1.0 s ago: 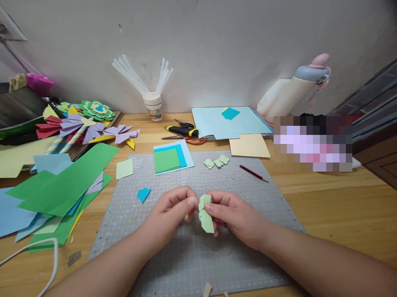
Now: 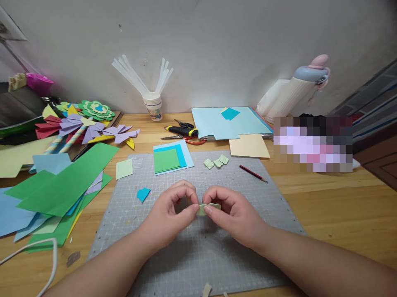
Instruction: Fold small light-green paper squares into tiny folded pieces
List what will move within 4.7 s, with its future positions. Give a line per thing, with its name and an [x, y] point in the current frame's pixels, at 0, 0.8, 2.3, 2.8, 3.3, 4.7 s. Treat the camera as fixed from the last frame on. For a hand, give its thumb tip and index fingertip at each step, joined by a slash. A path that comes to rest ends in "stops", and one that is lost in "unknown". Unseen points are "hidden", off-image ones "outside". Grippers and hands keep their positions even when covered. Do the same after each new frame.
light-green folded paper piece: [208, 210] [209, 205] [208, 204] [207, 206] [204, 200] [209, 203]
left hand: [199, 206]/[196, 211] [198, 202]/[199, 200] [199, 204]/[202, 205] [198, 206]/[202, 209] [190, 205]/[199, 204] [205, 205]/[199, 210]
right hand: [205, 207]/[208, 209] [210, 204]/[213, 209] [209, 206]/[211, 207] [208, 207]/[210, 209] [217, 190]/[212, 188] [208, 201]/[212, 214]

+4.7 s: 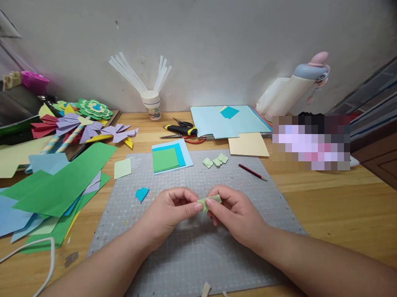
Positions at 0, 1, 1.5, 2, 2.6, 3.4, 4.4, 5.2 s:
light-green folded paper piece: [208, 203] [206, 205] [209, 206] [209, 203] [209, 205] [209, 206] [201, 193] [202, 196]
left hand: [203, 204]/[197, 210] [203, 205]/[196, 214] [202, 206]/[197, 212] [205, 206]/[197, 210] [201, 205]/[197, 217] [203, 210]/[194, 221] [205, 203]/[193, 210] [203, 207]/[197, 211]
right hand: [206, 200]/[211, 213] [205, 206]/[211, 217] [205, 211]/[213, 217] [205, 206]/[213, 212] [206, 209]/[215, 213] [205, 210]/[212, 215] [204, 205]/[208, 213] [205, 208]/[212, 215]

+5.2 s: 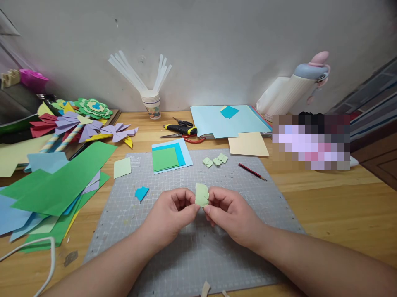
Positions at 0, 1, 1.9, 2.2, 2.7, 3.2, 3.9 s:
light-green folded paper piece: [202, 196] [199, 207] [204, 203] stops
left hand: [203, 206]/[197, 210] [196, 194]/[194, 194] [201, 204]/[196, 206] [198, 207]/[195, 209] [199, 205]/[196, 211] [207, 203]/[201, 207] [203, 200]/[197, 194]
right hand: [205, 207]/[212, 215] [208, 217]/[213, 217] [204, 201]/[206, 207] [204, 204]/[206, 209] [204, 206]/[207, 211] [204, 202]/[209, 208] [204, 203]/[210, 213]

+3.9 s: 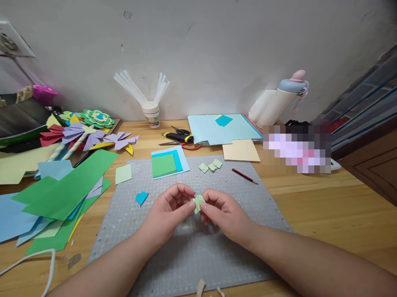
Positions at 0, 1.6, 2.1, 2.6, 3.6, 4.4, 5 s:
light-green folded paper piece: [198, 203] [190, 196] [191, 197] [184, 193] [191, 197] [190, 196] [192, 194]
left hand: [198, 201]/[193, 197] [197, 200]/[190, 199] [197, 201]/[189, 197] [193, 197]/[187, 190] [200, 200]/[192, 203] [197, 197]/[189, 200] [196, 194]/[190, 200]

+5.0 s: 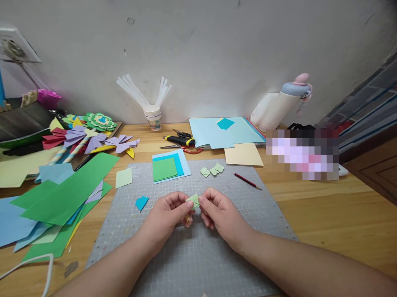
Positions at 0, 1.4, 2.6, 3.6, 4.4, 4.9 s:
light-green folded paper piece: [194, 200] [192, 203] [192, 207] [193, 217] [192, 210] [194, 205]
left hand: [198, 201]/[191, 207] [198, 205]/[191, 209] [201, 208]/[193, 212] [200, 218]/[190, 220] [197, 213]/[189, 217] [197, 207]/[188, 214]
right hand: [198, 196]/[203, 208] [197, 203]/[205, 215] [197, 205]/[202, 214] [196, 213]/[203, 221] [198, 213]/[203, 222] [197, 208]/[202, 215]

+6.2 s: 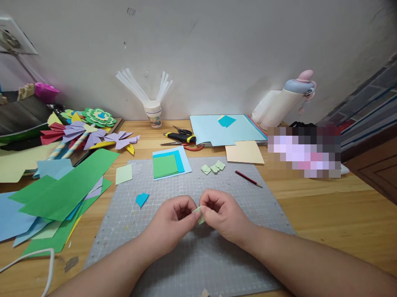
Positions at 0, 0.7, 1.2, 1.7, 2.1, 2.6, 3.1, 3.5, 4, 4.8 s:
light-green folded paper piece: [199, 214] [197, 223] [204, 207] [195, 197] [195, 200] [197, 198] [197, 201] stops
left hand: [204, 211]/[194, 221] [192, 217]/[187, 223] [191, 212]/[203, 207] [197, 201]/[190, 203] [195, 198]/[188, 204] [197, 201]/[190, 204] [192, 202]/[192, 205] [191, 203]/[193, 204] [190, 205]/[194, 206] [188, 205]/[193, 205]
right hand: [201, 211]/[207, 214] [199, 216]/[204, 223] [204, 197]/[207, 203] [197, 200]/[200, 204] [198, 200]/[204, 205] [198, 200]/[200, 201] [200, 203]/[202, 205] [200, 204]/[203, 208] stops

